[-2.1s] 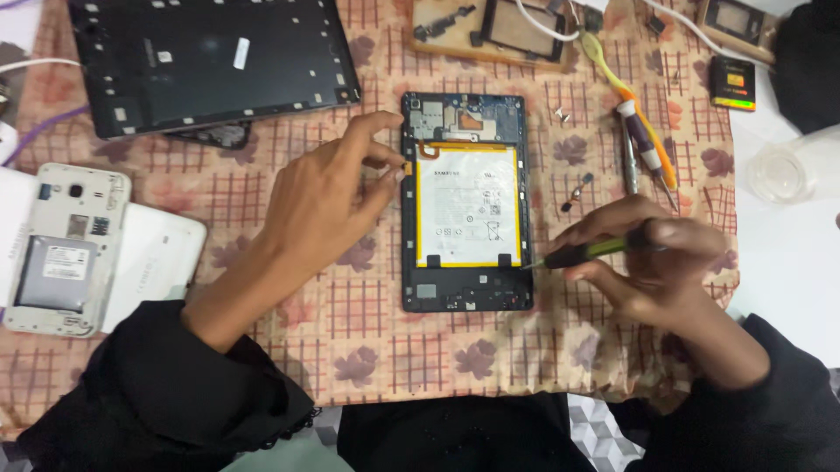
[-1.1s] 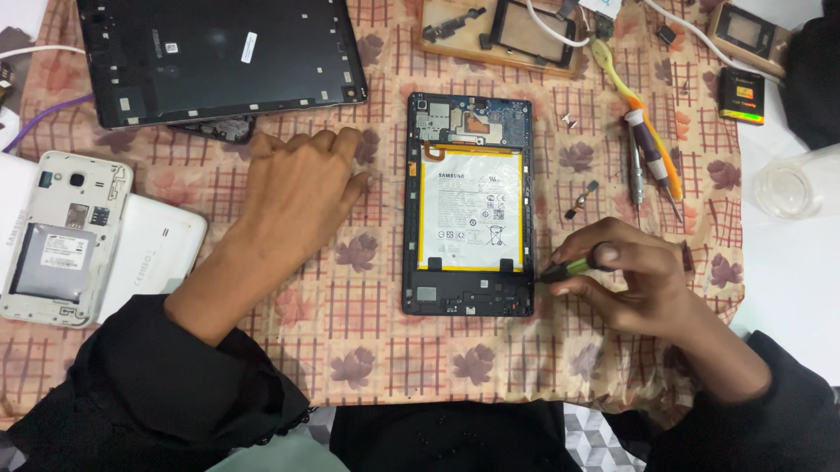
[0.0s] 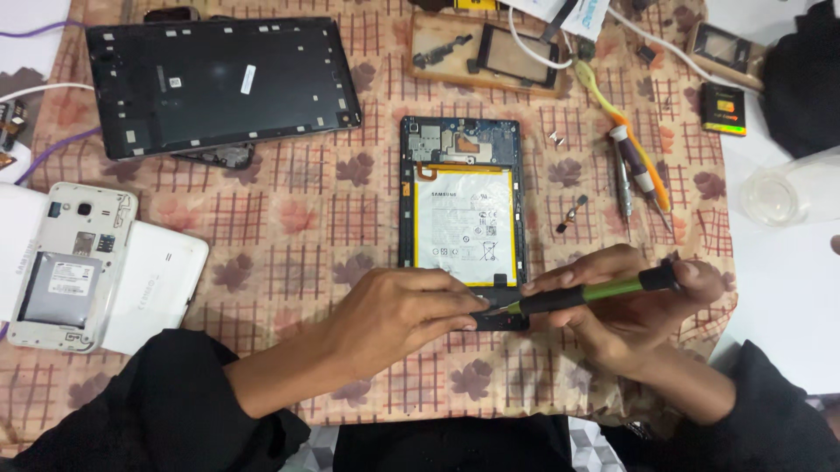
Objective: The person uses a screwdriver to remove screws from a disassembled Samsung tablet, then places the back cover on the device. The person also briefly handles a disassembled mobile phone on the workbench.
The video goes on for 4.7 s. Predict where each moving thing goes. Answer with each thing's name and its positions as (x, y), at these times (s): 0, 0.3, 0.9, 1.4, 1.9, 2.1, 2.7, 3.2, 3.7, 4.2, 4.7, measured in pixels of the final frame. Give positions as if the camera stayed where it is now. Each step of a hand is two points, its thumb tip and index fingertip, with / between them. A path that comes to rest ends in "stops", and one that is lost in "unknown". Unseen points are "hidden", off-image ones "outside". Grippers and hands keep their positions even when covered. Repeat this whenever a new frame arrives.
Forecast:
green and black screwdriver: (593, 292) (597, 306) (629, 347) (628, 352) (623, 355) (631, 338) (611, 309) (594, 319) (591, 321) (591, 329) (588, 296)
left hand: (463, 322)/(475, 309) (468, 321)/(474, 313) (480, 323)/(487, 316) (481, 326)/(485, 321) (484, 324)/(490, 319) (486, 331)/(494, 293) (475, 371)/(491, 309) (476, 374)/(496, 313) (475, 372)/(496, 313) (478, 371)/(501, 315) (481, 372)/(504, 315)
right hand: (560, 301)/(667, 267) (558, 307)/(657, 287) (581, 350)/(603, 319) (593, 363)/(613, 324) (606, 379)/(596, 331) (594, 356)/(608, 311) (589, 317)/(657, 305) (579, 322)/(608, 307) (610, 344)/(603, 303) (640, 335)/(584, 318) (574, 315)/(624, 280)

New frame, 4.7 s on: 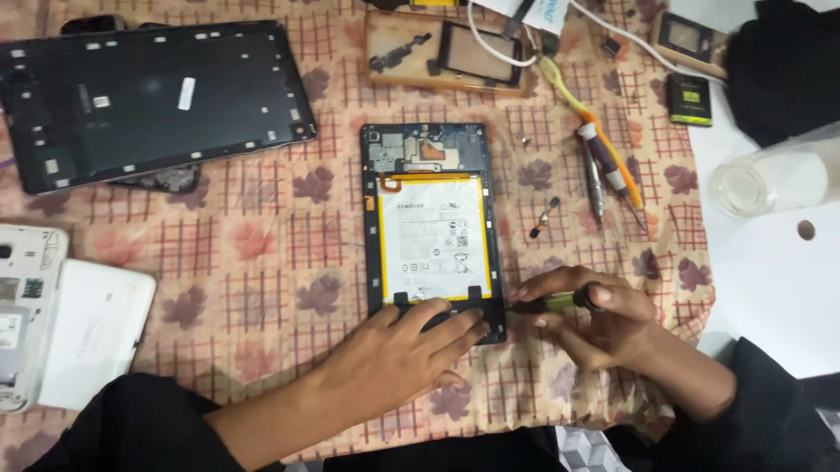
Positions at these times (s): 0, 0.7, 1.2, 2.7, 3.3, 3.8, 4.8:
green and black screwdriver: (554, 302) (555, 282) (545, 286) (619, 297) (581, 315) (577, 314) (574, 300)
left hand: (454, 383)/(474, 323) (510, 439)/(525, 408) (483, 282)/(493, 272) (503, 311)/(511, 271) (484, 313)/(481, 305) stops
right hand: (543, 319)/(586, 288) (594, 275)/(527, 294) (529, 297)/(584, 270) (584, 309)/(593, 277) (621, 329)/(569, 311) (563, 325)/(596, 303) (548, 322)/(572, 274)

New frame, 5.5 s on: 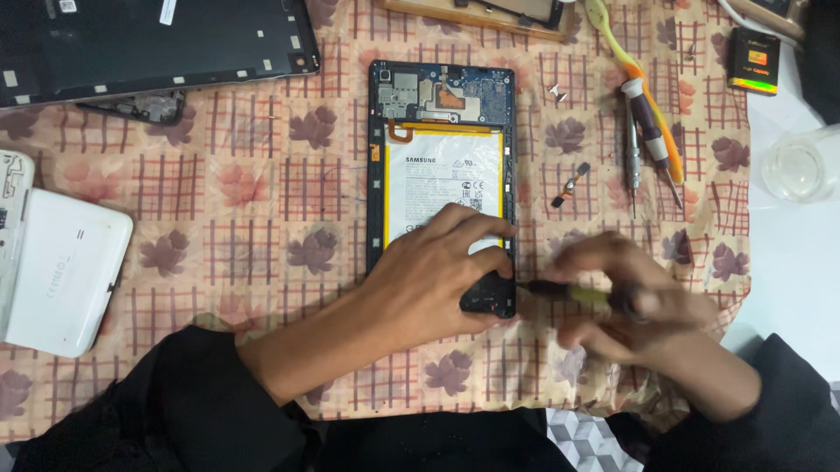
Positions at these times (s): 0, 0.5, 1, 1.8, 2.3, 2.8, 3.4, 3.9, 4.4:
green and black screwdriver: (583, 295) (588, 275) (594, 261) (588, 259) (581, 283) (597, 264) (652, 280) (637, 283) (616, 301)
left hand: (494, 334)/(494, 271) (497, 321)/(497, 263) (500, 317)/(499, 260) (289, 201)/(291, 201) (325, 196)/(324, 187) (461, 245)/(461, 221) (497, 280)/(500, 254) (498, 278)/(507, 253) (475, 289)/(489, 264)
right hand: (555, 301)/(621, 279) (558, 289)/(637, 243) (551, 279)/(657, 249) (560, 279)/(635, 247) (552, 297)/(648, 275) (550, 282)/(661, 249) (597, 287)/(624, 266) (584, 291)/(603, 262) (584, 330)/(565, 288)

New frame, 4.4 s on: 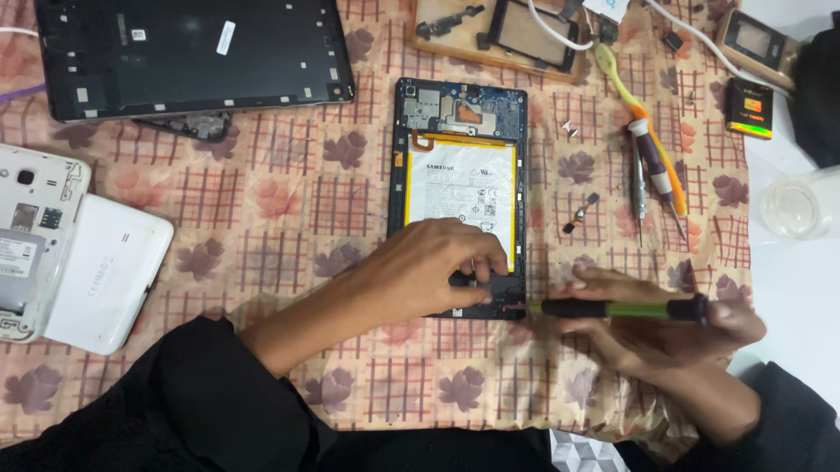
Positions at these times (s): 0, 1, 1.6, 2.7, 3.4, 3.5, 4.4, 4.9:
green and black screwdriver: (619, 308) (535, 305) (544, 304) (537, 307) (539, 313) (542, 326) (543, 303) (542, 305)
left hand: (483, 295)/(497, 272) (476, 293)/(490, 267) (473, 291)/(483, 267) (472, 291)/(484, 270) (474, 292)/(482, 267) (469, 292)/(481, 268) (475, 285)/(487, 262) (265, 102)/(261, 40)
right hand: (589, 337)/(570, 295) (512, 341)/(565, 304) (519, 346)/(574, 293) (508, 338)/(561, 300) (519, 334)/(557, 310) (492, 338)/(561, 310) (528, 326)/(574, 287) (518, 332)/(562, 294)

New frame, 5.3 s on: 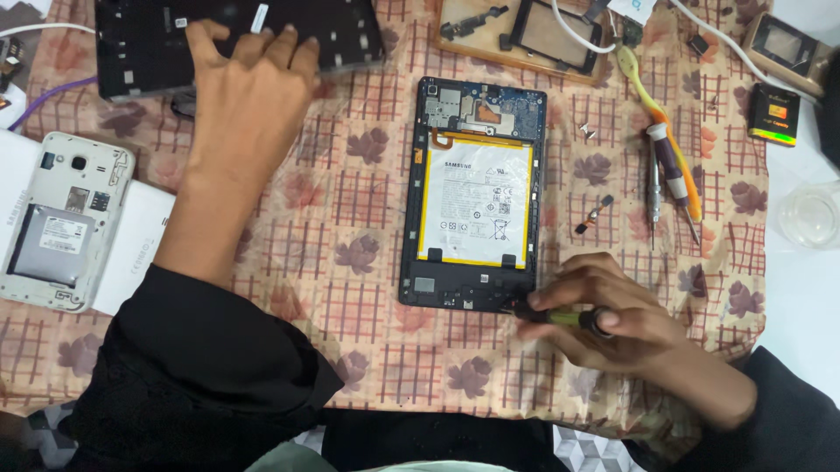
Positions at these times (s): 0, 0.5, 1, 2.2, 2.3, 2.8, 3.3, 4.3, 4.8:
green and black screwdriver: (560, 317) (550, 319) (563, 308) (608, 152) stops
Samsung tablet body: (475, 195) (475, 195) (475, 195) (475, 195) (475, 195) (475, 195) (475, 195) (476, 218) (476, 217)
gray Samsung tablet back cover: (236, 29) (306, 69) (461, 163) (481, 200) (479, 199) (472, 196) (471, 199) (477, 213) (477, 212)
left hand: (284, 67)/(296, 47) (213, 67)/(223, 38) (396, 99)/(412, 120) (451, 199)/(437, 126) (461, 249)/(444, 142) (443, 280)/(437, 141) (448, 280)/(440, 139) (445, 288)/(453, 151) (442, 289)/(455, 151)
right hand: (527, 339)/(583, 309) (518, 354)/(578, 314) (527, 333)/(587, 297) (587, 196)/(594, 190) (531, 249)/(528, 231) (495, 254)/(486, 208) (523, 124)/(577, 43) (506, 130)/(545, 104) (486, 160)/(534, 108)

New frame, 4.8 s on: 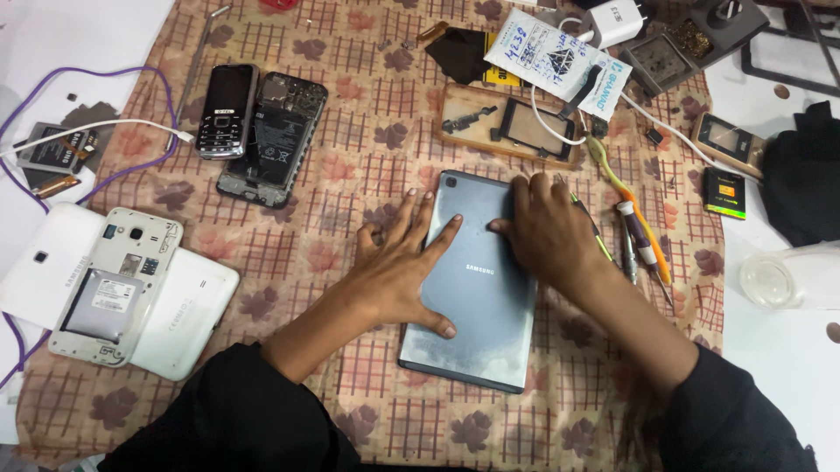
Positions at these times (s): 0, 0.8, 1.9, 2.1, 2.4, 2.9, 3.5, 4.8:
Samsung tablet body: (476, 279) (475, 278) (476, 370) (469, 339) (431, 256) (476, 181) (449, 169) (142, 281)
gray Samsung tablet back cover: (478, 275) (482, 277) (478, 372) (473, 337) (438, 249) (468, 177) (448, 164) (144, 275)
left hand: (445, 346)/(455, 220) (456, 223)/(454, 192) (484, 277)/(468, 301) (456, 238)/(444, 268) (374, 166)/(376, 197) (427, 196)/(432, 199) (403, 177)/(412, 182) (103, 270)/(58, 255)
right hand: (483, 227)/(523, 183) (519, 186)/(521, 179) (495, 257)/(496, 258) (519, 216)/(500, 205) (487, 245)/(488, 229) (512, 193)/(507, 179) (485, 249)/(477, 214) (577, 235)/(548, 207)

